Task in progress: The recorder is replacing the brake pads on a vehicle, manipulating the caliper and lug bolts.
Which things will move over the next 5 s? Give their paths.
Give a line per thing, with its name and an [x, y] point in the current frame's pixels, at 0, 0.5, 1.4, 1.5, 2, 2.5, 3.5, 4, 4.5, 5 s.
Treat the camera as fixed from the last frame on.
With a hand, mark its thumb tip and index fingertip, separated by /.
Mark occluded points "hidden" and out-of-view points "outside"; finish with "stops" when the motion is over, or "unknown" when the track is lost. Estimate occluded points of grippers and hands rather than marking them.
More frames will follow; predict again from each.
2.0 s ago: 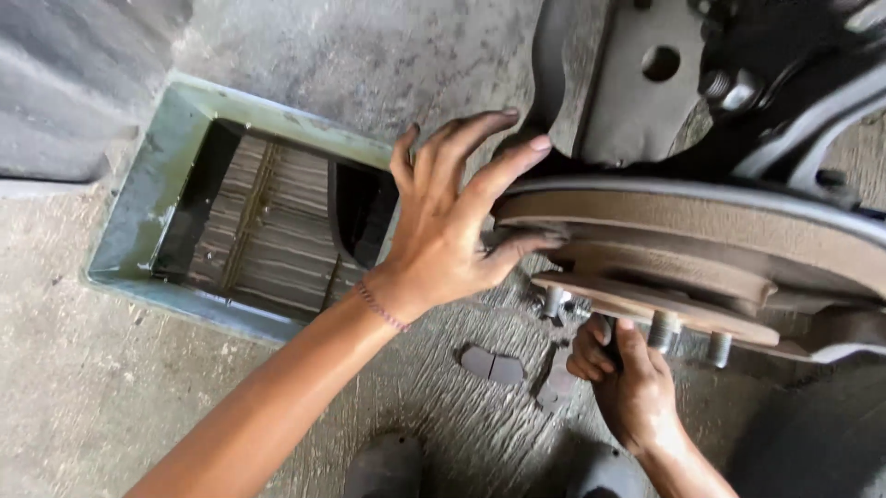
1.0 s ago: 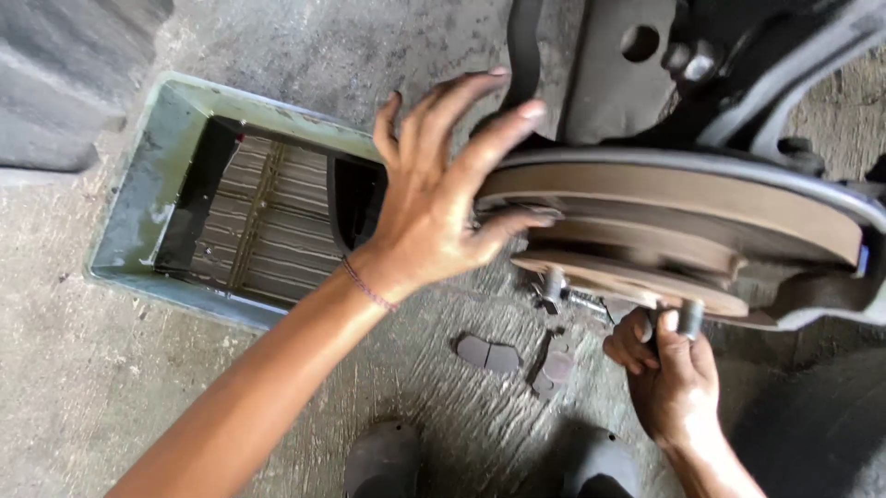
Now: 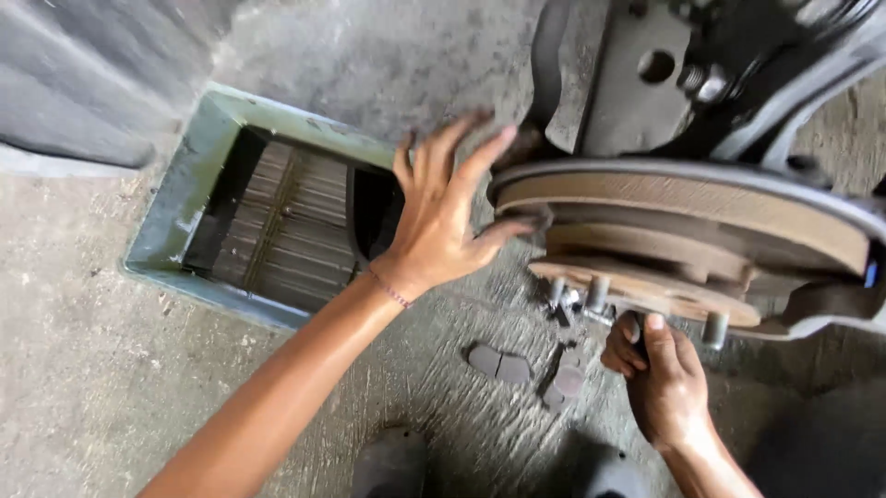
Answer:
small piece of sandpaper: [529, 216] [577, 207] [522, 210] [518, 213] [534, 217] [532, 222] [533, 228] [568, 213] [590, 222] [520, 220]
left hand: [545, 228]/[509, 122] [573, 222]/[534, 91] [526, 222]/[491, 116] [519, 220]/[490, 114] [537, 230]/[506, 125] [555, 234]/[522, 125] [562, 236]/[512, 121] [591, 228]/[539, 106] [608, 234]/[584, 104] [531, 234]/[502, 115]
right hand: [654, 317]/[630, 346] [636, 315]/[613, 341] [622, 317]/[597, 333] [617, 318]/[594, 336] [584, 295]/[572, 331] [588, 295]/[578, 332] [578, 301]/[566, 332] [566, 293]/[560, 327] [569, 300]/[562, 334] [585, 296]/[578, 334]

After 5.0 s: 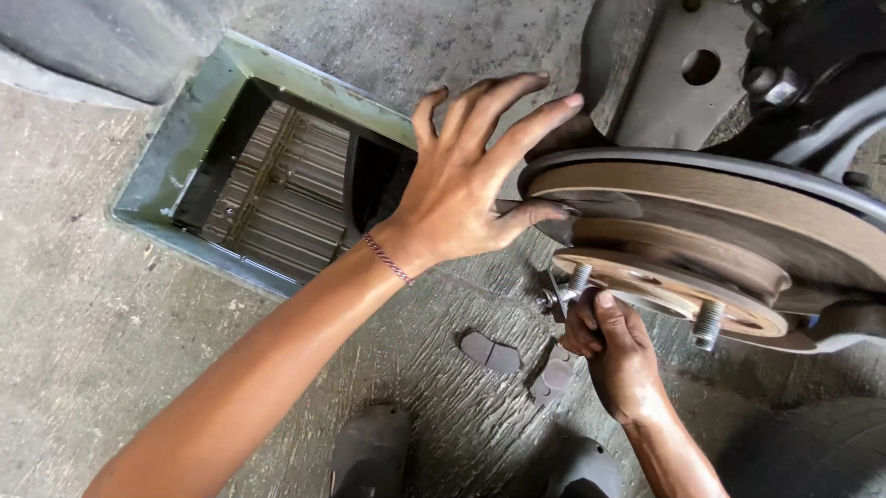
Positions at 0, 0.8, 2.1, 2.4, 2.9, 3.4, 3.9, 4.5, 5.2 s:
small piece of sandpaper: [565, 209] [589, 196] [650, 212] [583, 203] [552, 207] [558, 197] [689, 211] [558, 218] [673, 217]
left hand: [570, 225]/[566, 100] [602, 203]/[579, 86] [642, 233]/[676, 107] [593, 224]/[607, 90] [555, 224]/[554, 102] [568, 214]/[545, 84] [676, 231]/[690, 92] [572, 234]/[576, 124] [677, 239]/[685, 87]
right hand: [605, 292]/[593, 329] [587, 277]/[576, 315] [579, 287]/[574, 323] [586, 289]/[580, 327] [595, 287]/[587, 327] [583, 273]/[569, 313] [580, 270]/[562, 310] stops

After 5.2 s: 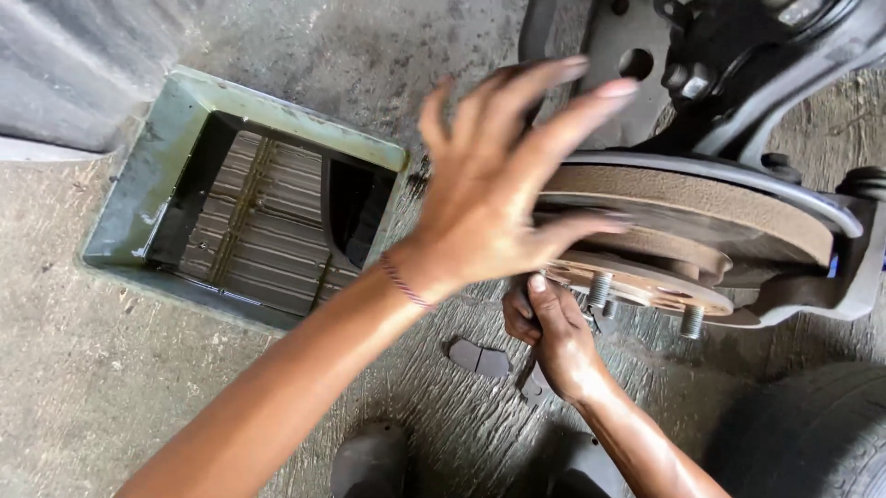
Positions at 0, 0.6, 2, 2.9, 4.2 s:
small piece of sandpaper: [612, 216] [545, 206] [600, 211] [533, 198] [543, 207]
left hand: [621, 235]/[603, 93] [550, 215]/[518, 91] [602, 230]/[603, 88] [531, 208]/[488, 132] [546, 214]/[520, 127]
right hand: [539, 275]/[530, 318] [538, 277]/[529, 317] [539, 273]/[528, 315] [561, 261]/[539, 309] [562, 266]/[541, 313]

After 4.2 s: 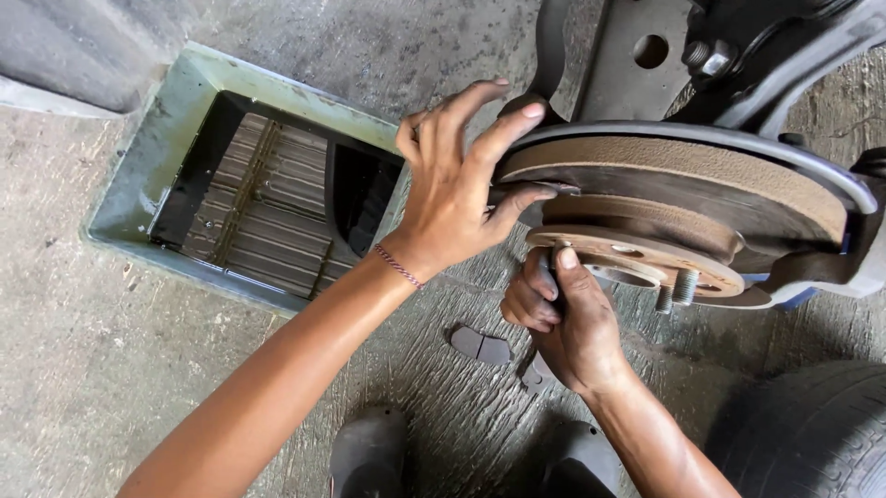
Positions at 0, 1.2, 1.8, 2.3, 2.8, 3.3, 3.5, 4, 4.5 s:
rusty brake rotor with studded hub: [653, 213] [670, 221] [671, 228] [660, 221] [653, 213] [644, 204] [679, 226] [623, 221] [626, 218]
small piece of sandpaper: [554, 188] [674, 187] [733, 192] [679, 187] [661, 182] [624, 170] [785, 184] [629, 186] [608, 187]
left hand: [555, 197]/[534, 105] [642, 196]/[726, 101] [676, 204]/[758, 107] [629, 196]/[669, 94] [637, 186]/[634, 59] [604, 183]/[640, 81] [734, 196]/[833, 99] [615, 196]/[681, 109] [584, 204]/[641, 116]
right hand: [572, 248]/[548, 296] [580, 250]/[556, 299] [556, 255]/[539, 299] [542, 264]/[535, 306] [549, 261]/[544, 304] [560, 265]/[553, 305] [560, 267]/[554, 307] [568, 279]/[565, 321] [604, 290]/[601, 329]

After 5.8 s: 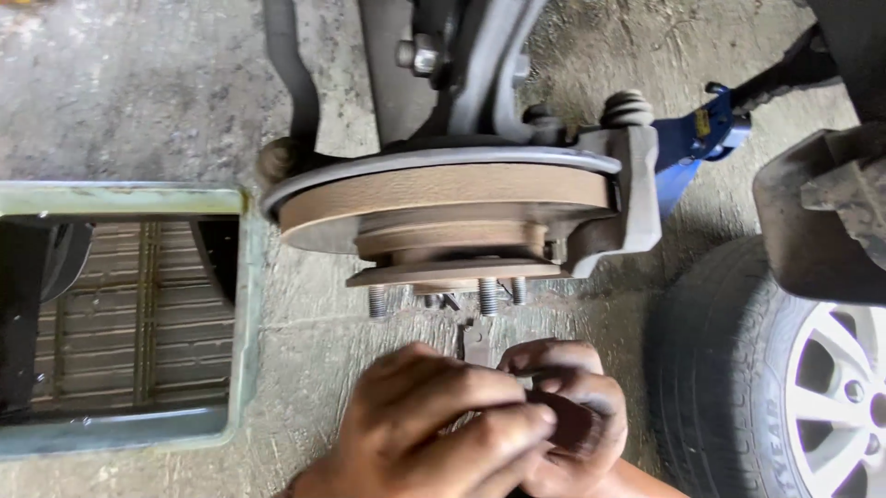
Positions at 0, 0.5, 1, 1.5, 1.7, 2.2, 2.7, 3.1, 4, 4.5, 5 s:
rusty brake rotor with studded hub: [446, 228] [446, 228] [402, 231] [396, 233] [397, 230] [399, 232] [398, 241] [408, 218] [431, 217] [425, 213] [419, 210]
small piece of sandpaper: [565, 421] [684, 231] [612, 172] hidden hidden hidden hidden hidden hidden hidden hidden
left hand: [541, 429]/[528, 410] [543, 391]/[534, 365] [407, 309]/[413, 322] [406, 300]/[422, 306] [408, 297]/[432, 301] [409, 297]/[433, 302] [409, 298]/[429, 311] [421, 294]/[442, 308] [480, 284]/[484, 314] [491, 283]/[495, 317] [492, 283]/[492, 313]
right hand: [512, 438]/[553, 382] [658, 234]/[657, 237] [599, 201]/[576, 191] [692, 199]/[557, 164] [725, 189]/[566, 169] [717, 204]/[566, 183] [693, 188]/[587, 197] [657, 155]/[594, 150] [658, 154]/[607, 170] [671, 134]/[604, 137] [682, 123]/[610, 141]

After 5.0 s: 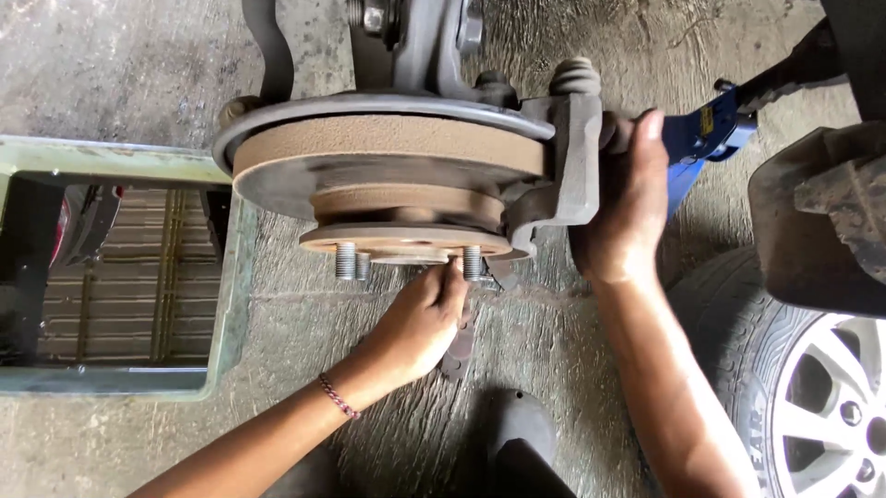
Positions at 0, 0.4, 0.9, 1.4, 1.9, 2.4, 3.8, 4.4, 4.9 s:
left hand: [465, 272]/[464, 303] [468, 277]/[464, 308] [464, 278]/[454, 309] [463, 269]/[458, 303] [482, 269]/[465, 325] [491, 277]/[479, 323] [485, 267]/[478, 311] [488, 276]/[468, 320] [482, 281]/[450, 326]
right hand: [662, 118]/[591, 135] [627, 136]/[566, 149] [658, 107]/[550, 114] [636, 138]/[577, 143] [614, 140]/[555, 139] [631, 140]/[564, 128] [608, 131]/[552, 130] [621, 142]/[562, 118] [657, 152]/[562, 112]

